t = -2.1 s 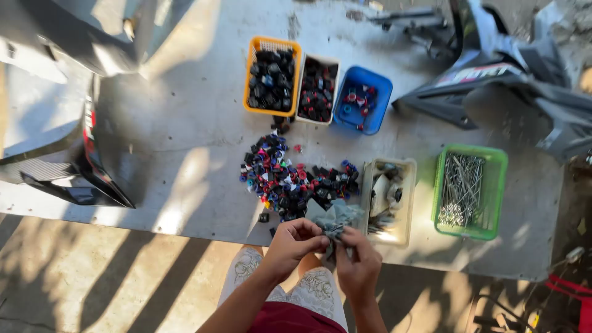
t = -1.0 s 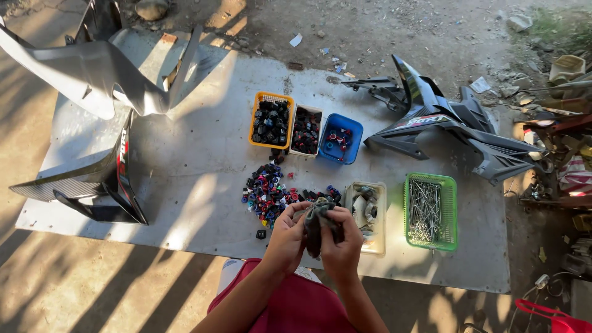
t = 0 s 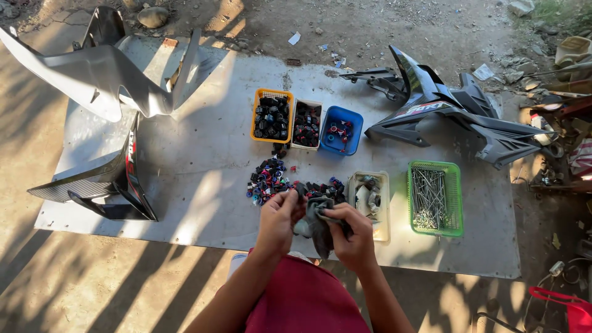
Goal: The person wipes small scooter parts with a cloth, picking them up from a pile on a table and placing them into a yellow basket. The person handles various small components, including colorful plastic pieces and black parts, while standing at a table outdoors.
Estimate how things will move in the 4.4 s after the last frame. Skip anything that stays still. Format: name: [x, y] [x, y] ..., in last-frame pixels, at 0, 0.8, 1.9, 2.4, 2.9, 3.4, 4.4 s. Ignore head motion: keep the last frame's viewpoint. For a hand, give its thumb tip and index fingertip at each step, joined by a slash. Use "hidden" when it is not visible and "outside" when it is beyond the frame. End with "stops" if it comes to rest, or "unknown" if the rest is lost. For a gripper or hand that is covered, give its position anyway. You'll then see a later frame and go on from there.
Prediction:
grey-green cloth: [318, 222] [323, 211] [314, 187] [307, 177] [309, 176] [315, 190] [319, 190]
small black switch: [300, 190] [313, 201] hidden hidden hidden hidden hidden
small black and red switch: hidden hidden hidden [289, 162] [305, 172] hidden hidden
left hand: [296, 194]/[303, 195] [311, 204]/[317, 204] [289, 154]/[287, 151] [287, 165]/[286, 162] [303, 175]/[305, 174] [305, 175]/[311, 169] [309, 171]/[313, 168]
right hand: [331, 221]/[328, 213] [331, 205]/[335, 205] [331, 180]/[331, 180] [313, 175]/[320, 166] [315, 172]/[316, 170] [315, 182]/[318, 179] [324, 183]/[326, 176]

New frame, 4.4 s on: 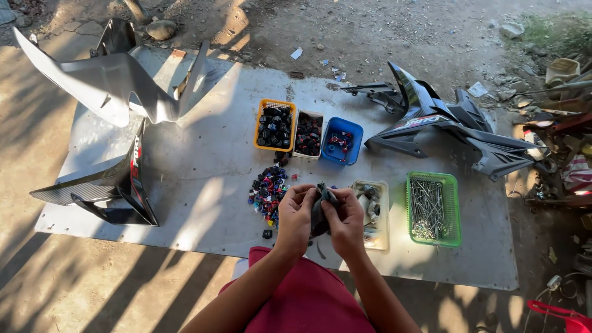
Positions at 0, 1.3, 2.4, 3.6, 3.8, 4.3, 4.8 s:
grey-green cloth: [320, 209] [316, 216] [307, 186] [329, 212] [335, 206] [336, 205] [345, 200]
small black and red switch: hidden hidden [290, 179] [326, 189] [328, 187] [334, 183] [340, 195]
left hand: [311, 190]/[315, 187] [293, 190]/[294, 191] [290, 176]/[290, 178] [321, 191]/[327, 187] [334, 192]/[335, 187] [334, 190]/[337, 183] [339, 201]/[343, 197]
right hand: [325, 202]/[328, 195] [323, 206]/[328, 192] [312, 182]/[317, 174] [334, 202]/[337, 197] [342, 197]/[343, 192] [349, 187]/[346, 182] [355, 186]/[355, 181]

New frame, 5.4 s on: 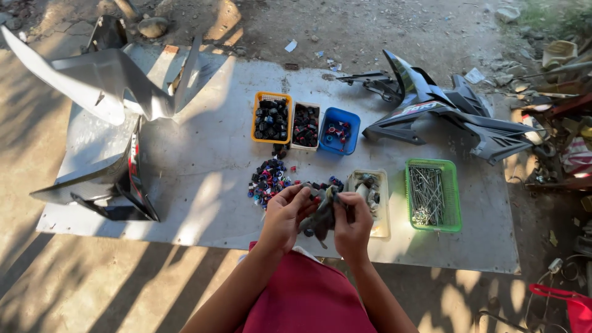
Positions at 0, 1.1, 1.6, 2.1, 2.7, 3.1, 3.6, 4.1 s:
grey-green cloth: [322, 215] [319, 212] [313, 206] [305, 201] [303, 196] [314, 206] [339, 203] [338, 194]
small black and red switch: [312, 192] [294, 172] [296, 116] hidden hidden hidden hidden hidden
small black square switch: hidden hidden hidden [268, 209] [285, 208] [309, 200] [325, 178] [338, 180]
left hand: [304, 190]/[308, 186] [299, 173]/[295, 169] [301, 117]/[294, 115] [262, 199]/[259, 197] [283, 211]/[281, 206] [309, 203]/[309, 196] [327, 181]/[326, 171] [334, 185]/[338, 174]
right hand: [336, 200]/[338, 198] [342, 192]/[337, 190] [327, 206]/[330, 197] [317, 199]/[314, 192] [304, 200]/[303, 194] [318, 197]/[318, 194] [349, 195]/[350, 193] [353, 176]/[354, 176]

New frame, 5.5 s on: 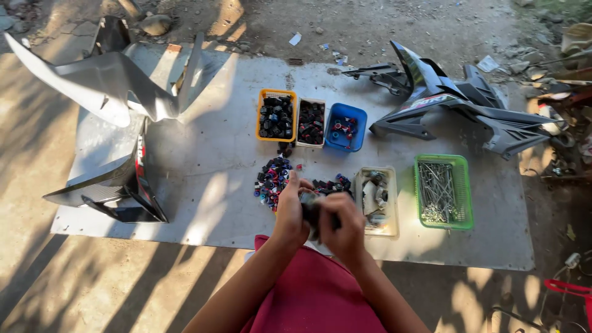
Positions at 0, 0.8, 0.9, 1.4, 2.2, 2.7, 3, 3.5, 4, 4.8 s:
grey-green cloth: [314, 215] [306, 226] [305, 228] [307, 218] [312, 245] [307, 174] [292, 168] [297, 186] [295, 181] [327, 189]
small black square switch: [306, 197] hidden hidden hidden hidden hidden [282, 128] hidden hidden hidden
small black switch with red button: hidden hidden hidden hidden hidden hidden hidden hidden [268, 173] [313, 183]
left hand: [287, 174]/[307, 186] [267, 177]/[292, 203] [269, 177]/[290, 206] [267, 186]/[299, 197] [315, 196]/[313, 199] [296, 158]/[298, 169] [287, 131]/[281, 130] [271, 135]/[267, 132] [274, 175]/[270, 171] [308, 184]/[314, 178]
right hand: [320, 204]/[320, 200] [312, 214]/[304, 203] [310, 218]/[302, 208] [310, 215]/[309, 206] [310, 209]/[304, 214] [299, 170]/[301, 168] [302, 157]/[303, 156] [314, 183]/[315, 181] [309, 188]/[309, 182] [337, 174]/[337, 170]

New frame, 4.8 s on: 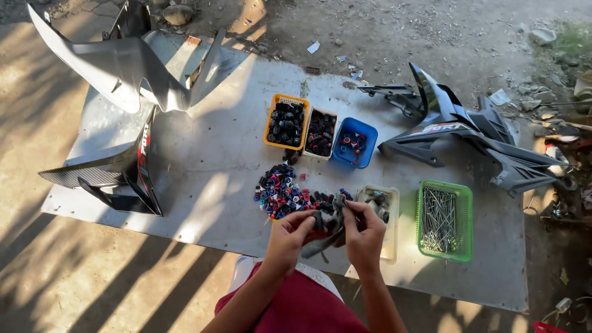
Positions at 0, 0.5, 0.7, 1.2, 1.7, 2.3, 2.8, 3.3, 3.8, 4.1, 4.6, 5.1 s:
grey-green cloth: [330, 228] [327, 233] [330, 234] [332, 231] [341, 225] [331, 203] [327, 195] [319, 204] [325, 192] [326, 211] [337, 221] [330, 241]
small black switch with red button: [316, 217] [319, 214] [321, 214] [326, 215] [333, 209] [321, 194] [319, 126] hidden hidden hidden hidden hidden
small black plastic switch: hidden hidden hidden hidden hidden hidden hidden [286, 182] [314, 210] [318, 209] [326, 225] [323, 225]
left hand: [311, 219]/[318, 212] [316, 211]/[323, 205] [327, 218]/[335, 216] [319, 211]/[326, 212] [329, 206]/[339, 198] [323, 207]/[327, 181] [323, 128]/[319, 126] [292, 183]/[287, 176] [313, 206]/[318, 207] [317, 208]/[319, 206] [321, 225]/[326, 220] [329, 234]/[322, 224]
right hand: [343, 214]/[343, 210] [337, 224]/[338, 220] [340, 222]/[340, 219] [346, 214]/[348, 212] [356, 220]/[360, 219] [335, 200]/[335, 195] [331, 191]/[333, 185] [324, 201]/[324, 202] [323, 202]/[326, 197] [329, 212]/[331, 207] [347, 213]/[350, 209] [341, 232]/[344, 229]

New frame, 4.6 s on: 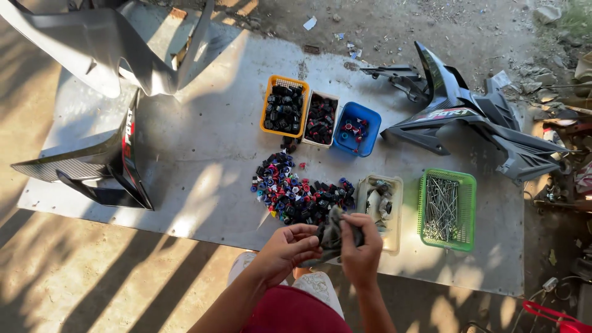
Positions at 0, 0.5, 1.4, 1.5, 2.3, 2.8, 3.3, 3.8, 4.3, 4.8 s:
grey-green cloth: [331, 235] [322, 262] [339, 255] [325, 244] [333, 247] [328, 244] [320, 229] [317, 217] [308, 215] [312, 212]
small black plastic switch: [318, 237] [314, 241] [320, 234] [311, 228] [317, 218] [321, 212] [304, 214] hidden hidden hidden
left hand: [313, 238]/[319, 231] [321, 252]/[313, 240] [320, 238]/[322, 227] [319, 238]/[323, 225] [325, 237]/[332, 224] [317, 216]/[317, 211] [307, 212]/[304, 210] [310, 135]/[308, 136] [283, 167]/[281, 163] [285, 173]/[280, 171]
right hand: [342, 225]/[345, 221] [336, 251]/[338, 248] [352, 230]/[353, 224] [335, 237]/[334, 229] [337, 240]/[334, 234] [339, 228]/[344, 226] [333, 216]/[333, 215] [335, 215]/[336, 206] [327, 208]/[326, 199] [321, 211]/[323, 204]

